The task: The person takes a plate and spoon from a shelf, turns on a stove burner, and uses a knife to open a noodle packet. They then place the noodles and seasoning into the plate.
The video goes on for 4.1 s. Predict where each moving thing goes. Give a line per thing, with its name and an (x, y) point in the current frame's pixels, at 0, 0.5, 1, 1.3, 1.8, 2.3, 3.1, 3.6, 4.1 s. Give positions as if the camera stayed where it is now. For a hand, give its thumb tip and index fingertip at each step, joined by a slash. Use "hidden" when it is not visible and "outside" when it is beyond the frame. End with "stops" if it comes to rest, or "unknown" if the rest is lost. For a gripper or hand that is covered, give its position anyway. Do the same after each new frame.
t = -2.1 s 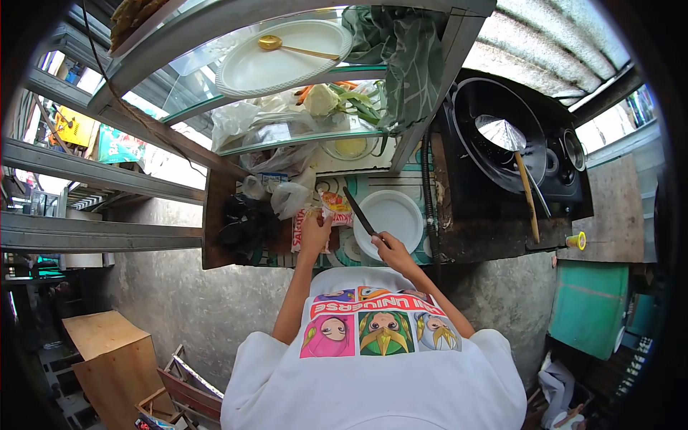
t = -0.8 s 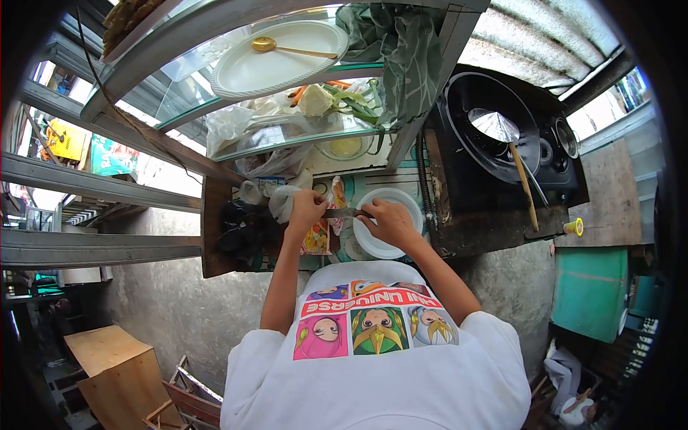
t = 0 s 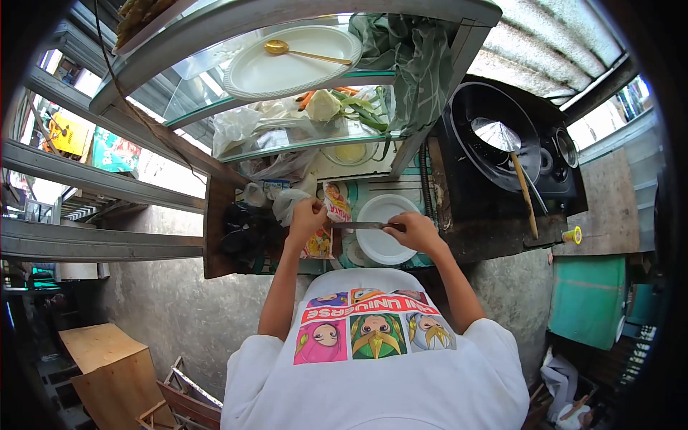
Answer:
dark-handled kitchen knife: (367, 225) (355, 218) (369, 216) (376, 213) (377, 206) (385, 205) (354, 188) (362, 212) (364, 187)
instant noodle packet: (337, 204) (336, 208) (343, 202) (349, 206) (346, 206) (347, 204) (350, 210) stops
left hand: (325, 208)/(321, 208) (330, 202)/(321, 203) (337, 195)/(335, 193) (347, 193)/(346, 191) (350, 196)/(348, 194) (341, 195)/(341, 199) (343, 218)/(348, 205) (349, 214)/(348, 205) (346, 207)/(346, 203)
right hand: (390, 229)/(393, 225) (370, 235)/(369, 230) (394, 233)/(391, 224) (401, 227)/(398, 218) (399, 217)/(396, 208) (380, 215)/(382, 201) (355, 212)/(356, 208) (351, 222)/(356, 211) (360, 211)/(361, 207)

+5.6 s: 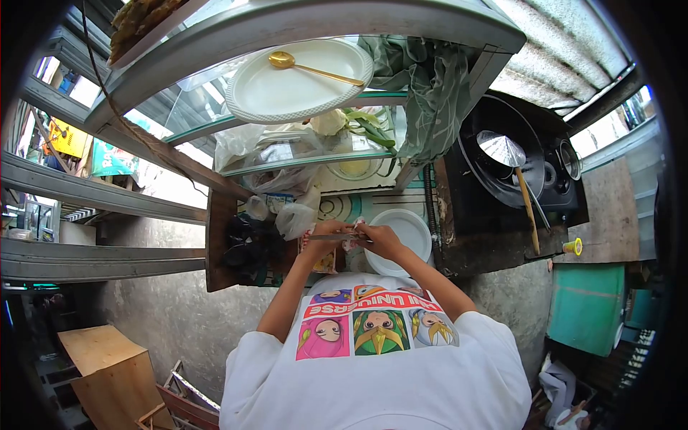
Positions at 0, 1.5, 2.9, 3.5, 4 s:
dark-handled kitchen knife: (339, 236) (354, 245) (369, 205) (375, 203) (390, 200)
instant noodle packet: (354, 234) (356, 228) (366, 227) stops
left hand: (347, 238)/(349, 229) (342, 225)/(341, 221) (369, 236)/(371, 228) (366, 235)/(371, 224) (371, 239)/(372, 229)
right hand: (359, 241)/(361, 231) (376, 239)/(374, 234) (373, 225)/(374, 226) (373, 223)/(374, 224) (376, 228)/(377, 232)

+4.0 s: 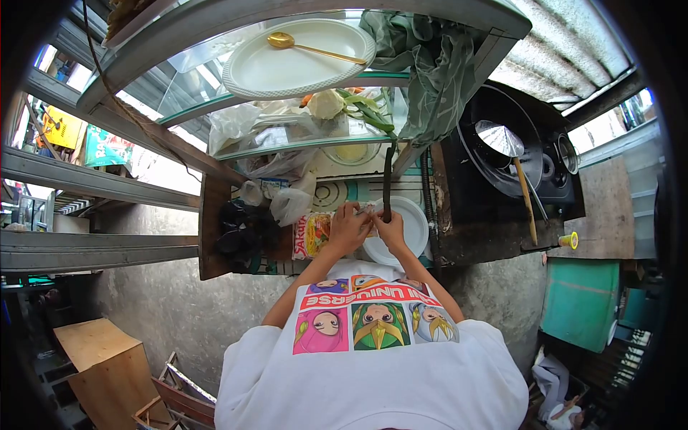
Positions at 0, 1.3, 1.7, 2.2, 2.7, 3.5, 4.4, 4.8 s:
dark-handled kitchen knife: (387, 186) (387, 203) (358, 206) (370, 209) (367, 209) (374, 213) (409, 205) (386, 200)
instant noodle packet: (368, 215) (367, 217) (365, 224) (364, 220) (364, 218) (364, 219) (373, 224) (373, 228)
left hand: (368, 225)/(369, 214) (370, 229)/(367, 225) (368, 229)/(368, 226) (370, 232)/(369, 230) (369, 233)/(368, 231) (359, 242)/(358, 239) (374, 222)/(371, 216) (375, 220)/(377, 216)
right hand: (373, 214)/(374, 218) (385, 229)/(383, 221) (374, 230)/(371, 218) (374, 235)/(377, 230) (375, 234)/(375, 226) (378, 232)/(381, 228) (391, 231)/(399, 225) (388, 220)/(392, 214)

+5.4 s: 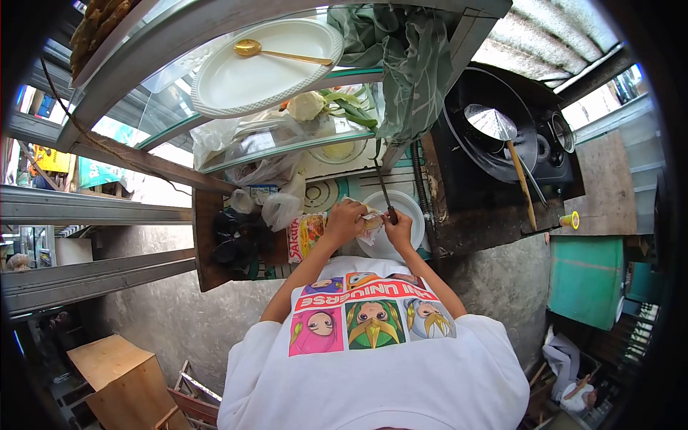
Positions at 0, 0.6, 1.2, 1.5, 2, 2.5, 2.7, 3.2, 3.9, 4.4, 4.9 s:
dark-handled kitchen knife: (385, 192) (388, 195) (355, 182) (348, 180) stops
instant noodle packet: (369, 223) (368, 219) (360, 217) (360, 216) (362, 218) (361, 215) (360, 219) (359, 226) (358, 231) (355, 228) (349, 233)
left hand: (362, 220)/(364, 214) (361, 221)/(363, 215) (339, 216)/(338, 204) (339, 209)/(334, 200) (352, 200)/(345, 203) (346, 197)/(357, 203) (345, 200)/(361, 204) (341, 207)/(366, 210) (334, 222)/(360, 218) (330, 221)/(351, 214) (323, 224)/(349, 212)
right hand: (384, 215)/(387, 216) (384, 216)/(389, 217) (377, 194)/(374, 186) (384, 213)/(379, 192) (372, 198)/(371, 197) (371, 191)/(370, 192) (374, 194)/(374, 190) (371, 207)/(368, 202) (368, 237)/(369, 229) (384, 229)/(382, 226) (361, 254)/(370, 242)

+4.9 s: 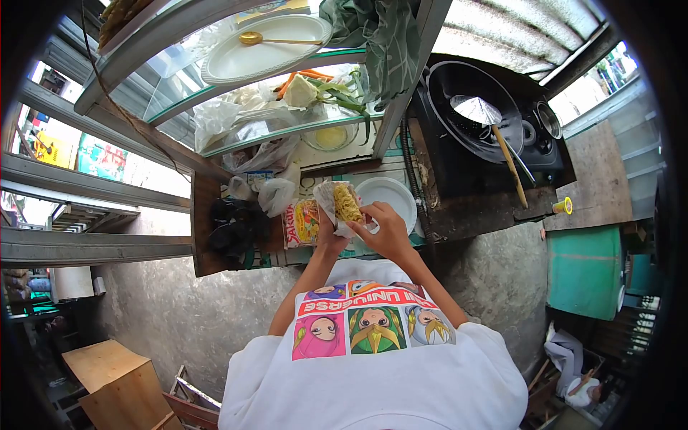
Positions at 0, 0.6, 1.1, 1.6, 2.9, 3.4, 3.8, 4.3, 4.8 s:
instant noodle packet: (342, 206) (351, 206) (356, 221) (352, 231) (329, 206) (345, 200) (345, 201) (329, 172) (325, 168)
left hand: (317, 200)/(342, 189) (335, 197)/(349, 191) (336, 212)/(354, 203) (334, 218)/(352, 211) (318, 189)/(332, 191) (335, 181)/(350, 182) (334, 183)/(345, 184) (311, 174)/(324, 163) (312, 170)/(321, 167)
right hand: (353, 224)/(362, 213) (372, 219)/(370, 201) (382, 228)/(382, 220) (375, 228)/(369, 223) (393, 214)/(396, 215) (352, 191)/(354, 182) (347, 177)/(346, 170) (365, 178)/(367, 175) (385, 194)/(387, 190)

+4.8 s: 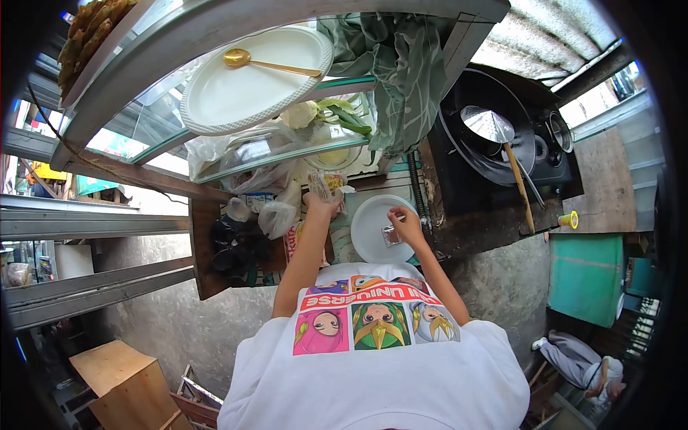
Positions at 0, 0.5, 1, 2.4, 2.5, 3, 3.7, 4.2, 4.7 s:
round white plastic plate: (385, 229) (385, 229) (379, 231) (369, 242) stops
silver foil seasoning sachet: (391, 235) (390, 232) (386, 248) (312, 235) (307, 238) (308, 241) stops
left hand: (313, 190)/(323, 185) (334, 213)/(341, 213) (351, 239)/(341, 228) (304, 232)/(299, 230) (299, 236)/(293, 234) (329, 243)/(321, 232) (366, 257)/(362, 252) (362, 253)/(362, 249) (362, 252)/(362, 244)
right hand: (389, 216)/(392, 210) (391, 238)/(398, 223) (387, 242)/(395, 239) (377, 246)/(380, 237) (376, 246)/(378, 242) (375, 244)/(376, 242) (367, 246)/(369, 244) (365, 245)/(367, 242) (372, 241)/(371, 241)

